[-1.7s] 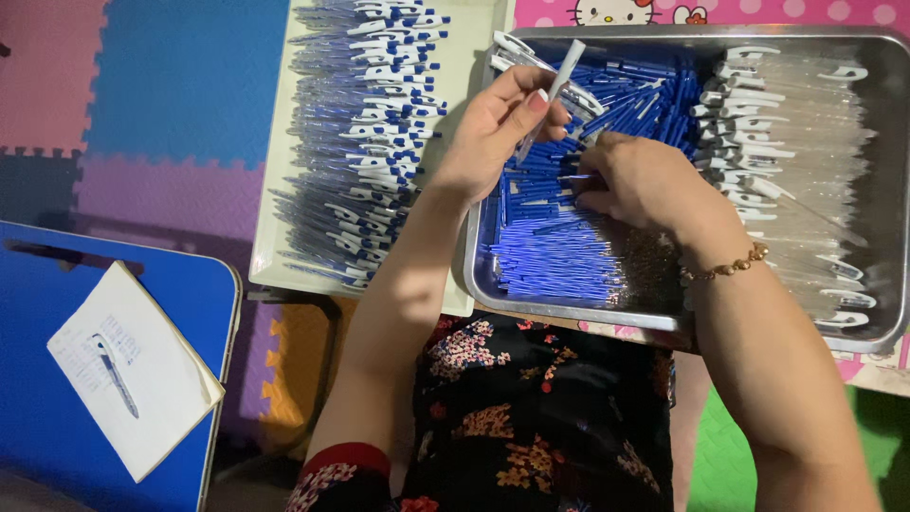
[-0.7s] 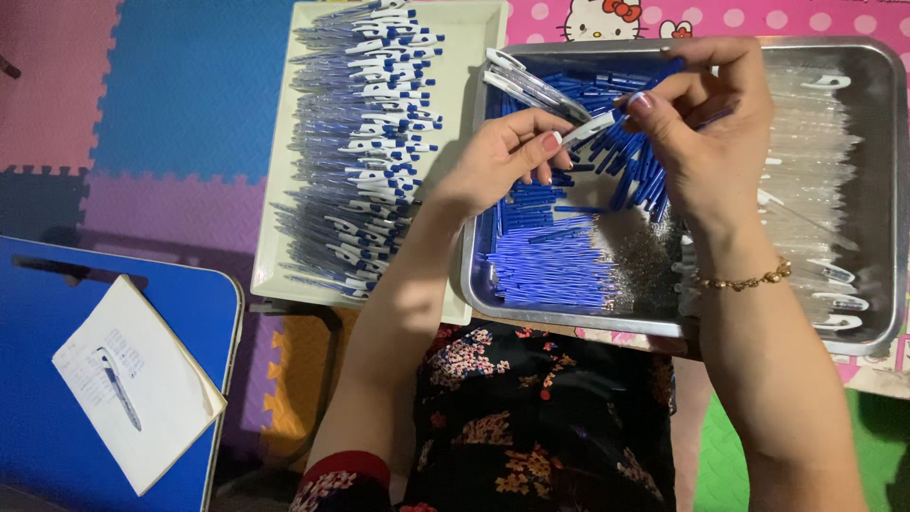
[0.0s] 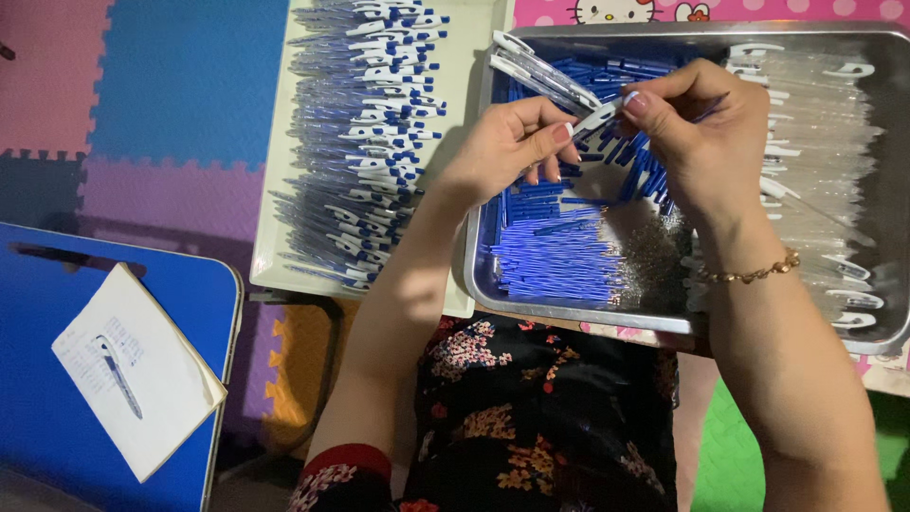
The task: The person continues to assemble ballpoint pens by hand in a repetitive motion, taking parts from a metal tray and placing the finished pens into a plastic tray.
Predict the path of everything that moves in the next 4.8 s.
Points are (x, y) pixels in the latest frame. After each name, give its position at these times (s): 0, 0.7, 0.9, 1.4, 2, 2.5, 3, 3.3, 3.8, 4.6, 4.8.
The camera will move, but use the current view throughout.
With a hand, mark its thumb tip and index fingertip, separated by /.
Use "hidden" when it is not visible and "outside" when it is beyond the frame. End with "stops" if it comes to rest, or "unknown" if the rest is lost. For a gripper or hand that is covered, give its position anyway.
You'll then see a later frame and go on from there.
clear pen barrel with white clip: (546, 67) (546, 67) (546, 67) (546, 67) (546, 67) (546, 67) (546, 67) (560, 87) (556, 81) (557, 95) (555, 92)
thin purple rod: (724, 105) (709, 107) (708, 107) (725, 87) (649, 120) (647, 123) (623, 198) (624, 203) (642, 187) (748, 91) (745, 95)
left hand: (570, 131)/(576, 138) (571, 132)/(581, 132) (573, 137)/(590, 128) (560, 127)/(580, 119) (365, 103)/(362, 61) (368, 102)/(363, 57) (542, 111)/(556, 95) (551, 92)/(560, 94) (540, 96)/(555, 88) (546, 98)/(528, 80) (541, 94)/(527, 82)
right hand: (625, 97)/(635, 98) (634, 88)/(640, 92) (629, 89)/(636, 90) (666, 57)/(662, 79) (619, 122)/(626, 120) (622, 131)/(629, 128) (635, 229)/(650, 222) (635, 240)/(645, 229) (644, 214)/(634, 213) (663, 72)/(673, 90) (659, 73)/(674, 92)

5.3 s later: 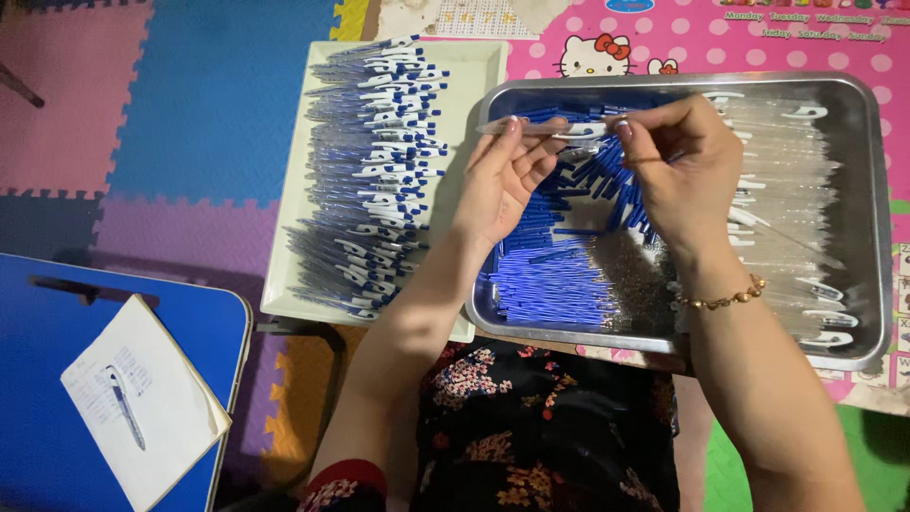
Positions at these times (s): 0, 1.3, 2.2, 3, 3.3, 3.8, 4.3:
clear pen barrel with white clip: (543, 129) (552, 118) (559, 116) (589, 158) (587, 160) (580, 147) (591, 168)
thin purple rod: hidden (568, 234) (579, 239) (755, 146) (662, 180) (567, 214) (747, 127)
thin blue ink refill: hidden hidden hidden (738, 82) (637, 117) hidden hidden
left hand: (514, 125)/(526, 124) (553, 150)/(545, 111) (555, 157)/(554, 116) (568, 176)/(580, 149) (570, 175)/(582, 149) (571, 168)/(582, 139) (576, 186)/(593, 161)
right hand: (623, 119)/(633, 126) (550, 259)/(557, 248) (554, 271)/(557, 270) (703, 89)/(720, 101) (629, 126)/(638, 116) (574, 234)/(571, 218) (670, 109)/(704, 72)

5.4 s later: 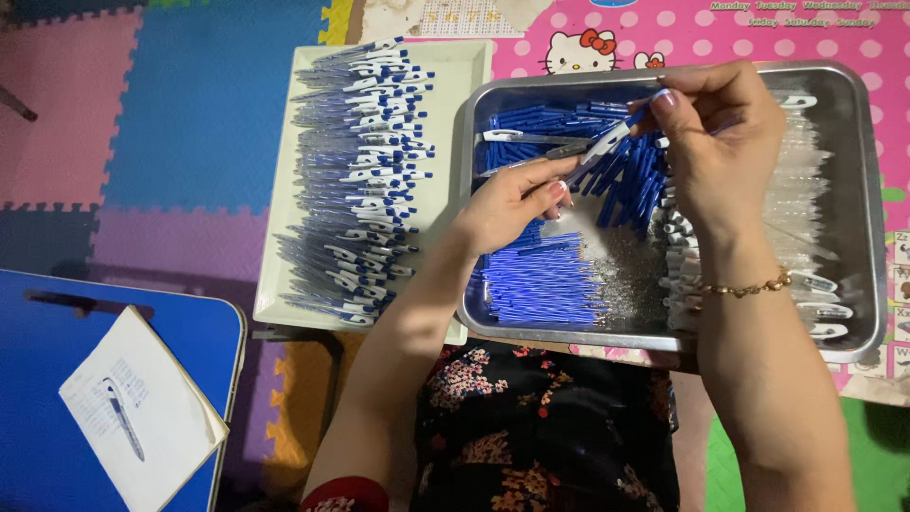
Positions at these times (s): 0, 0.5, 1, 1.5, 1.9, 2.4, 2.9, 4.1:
clear pen barrel with white clip: (584, 164) (584, 165) (585, 167) (587, 169) (588, 165) (354, 131) hidden hidden
clear pen barrel with white clip: (552, 155) (552, 155) (552, 155) (552, 155) (552, 155) (552, 155) (552, 155) (569, 143)
thin purple rod: (725, 127) (711, 125) (724, 121) (715, 122) (704, 126) (652, 147) (613, 163) (573, 224)
left hand: (560, 189)/(580, 159) (562, 194)/(584, 161) (563, 196)/(584, 166) (564, 196)/(580, 165) (563, 193)/(581, 160) (337, 142)/(358, 118) (357, 162)/(350, 121) (550, 162)/(566, 122)
right hand: (657, 88)/(670, 84) (630, 112)/(644, 110) (633, 114)/(643, 114) (627, 114)/(634, 123) (631, 102)/(642, 110) (592, 148)/(592, 148) (591, 172)/(593, 171) (587, 247)/(596, 237)

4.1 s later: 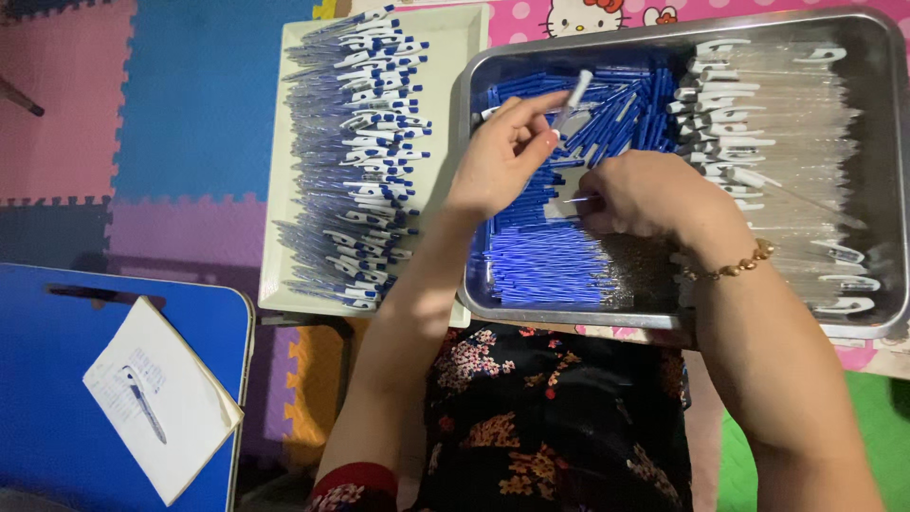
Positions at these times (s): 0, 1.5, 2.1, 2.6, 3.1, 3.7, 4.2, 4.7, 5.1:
clear pen barrel with white clip: (564, 114) (557, 123) (527, 101) (548, 126) (552, 136) (545, 129) (543, 128) (546, 135) (549, 139)
thin purple rod: (577, 201) hidden (546, 221) (757, 75) (739, 77) (622, 126) (668, 105) (736, 73) (740, 76)
blue pen plunger: hidden hidden hidden hidden hidden hidden (620, 80) (643, 67) (642, 66)
thin blue ink refill: hidden hidden hidden (725, 35) (704, 39) hidden hidden hidden hidden
left hand: (550, 135)/(566, 91) (541, 134)/(566, 107) (519, 110)/(536, 84) (541, 139)/(564, 115) (545, 143)/(572, 119) (536, 136)/(561, 112) (534, 136)/(557, 111) (543, 143)/(569, 120) (545, 144)/(574, 124)
right hand: (592, 224)/(601, 213) (615, 94)/(613, 71) (549, 259)/(548, 247) (673, 56)/(695, 52) (654, 59)/(671, 65) (622, 146)/(621, 123) (621, 85)/(632, 72) (652, 59)/(669, 59) (652, 60)/(674, 73)

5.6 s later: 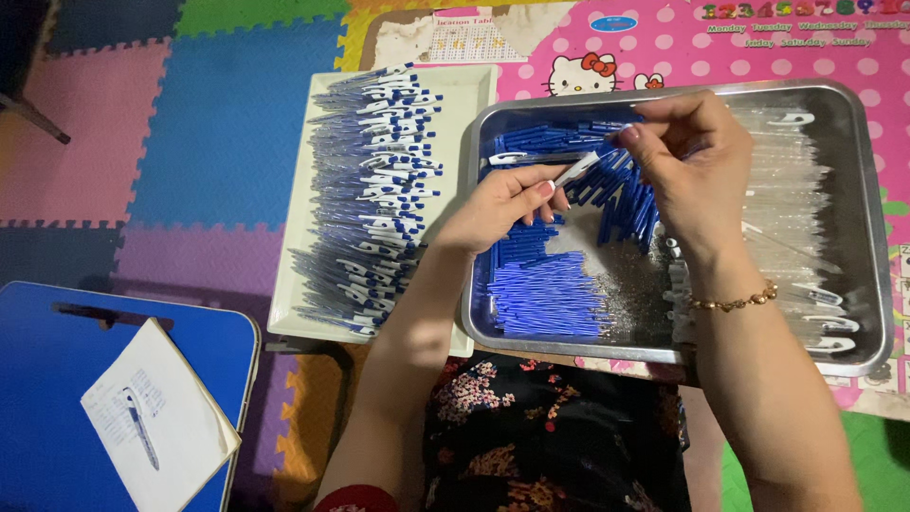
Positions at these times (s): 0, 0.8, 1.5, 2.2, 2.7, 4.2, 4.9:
clear pen barrel with white clip: (556, 183) (561, 184) (560, 183) (560, 177) (454, 173) hidden hidden
thin purple rod: (705, 138) (683, 142) (676, 149) hidden hidden (625, 161) (584, 241)
left hand: (550, 188)/(577, 170) (553, 191)/(580, 174) (554, 192)/(579, 177) (549, 177)/(578, 168) (452, 179)/(473, 160) (521, 151)/(542, 135) (556, 171)/(548, 153)
right hand: (623, 128)/(643, 112) (611, 128)/(635, 145) (610, 138)/(620, 157) (607, 138)/(613, 146) (604, 152)/(609, 160) (613, 165)/(622, 163) (588, 267)/(590, 255)

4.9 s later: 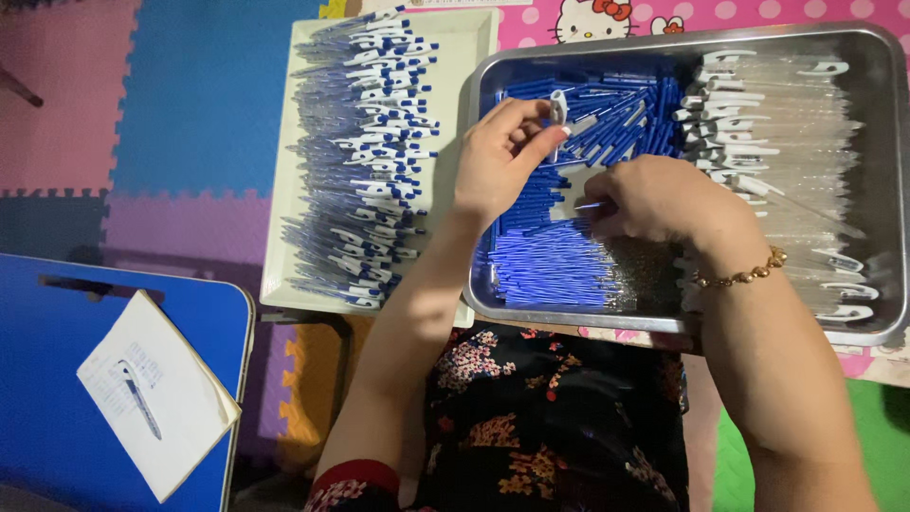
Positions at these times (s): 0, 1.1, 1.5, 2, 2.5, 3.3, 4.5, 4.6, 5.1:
clear pen barrel with white clip: (556, 125) (553, 121) (557, 131) (567, 141) (567, 142) (530, 116) (554, 134) stops
thin purple rod: (591, 206) (585, 252) (612, 223) (612, 120) (584, 173) (555, 230) (750, 102) (743, 105) hidden
thin blue ink refill: hidden hidden hidden hidden hidden hidden (715, 53) (708, 55) (603, 100)
left hand: (563, 129)/(555, 108) (558, 124)/(556, 116) (563, 134)/(554, 130) (571, 151)/(582, 131) (571, 150)/(582, 130) (529, 111)/(551, 82) (547, 133)/(572, 116) (548, 134)/(574, 118) (545, 131)/(571, 109)
right hand: (595, 234)/(597, 221) (594, 293)/(610, 266) (604, 256)/(613, 255) (620, 114)/(629, 113) (614, 111)/(620, 115) (556, 259)/(556, 247) (677, 67)/(698, 71) (670, 69)/(685, 76) (604, 114)/(610, 101)

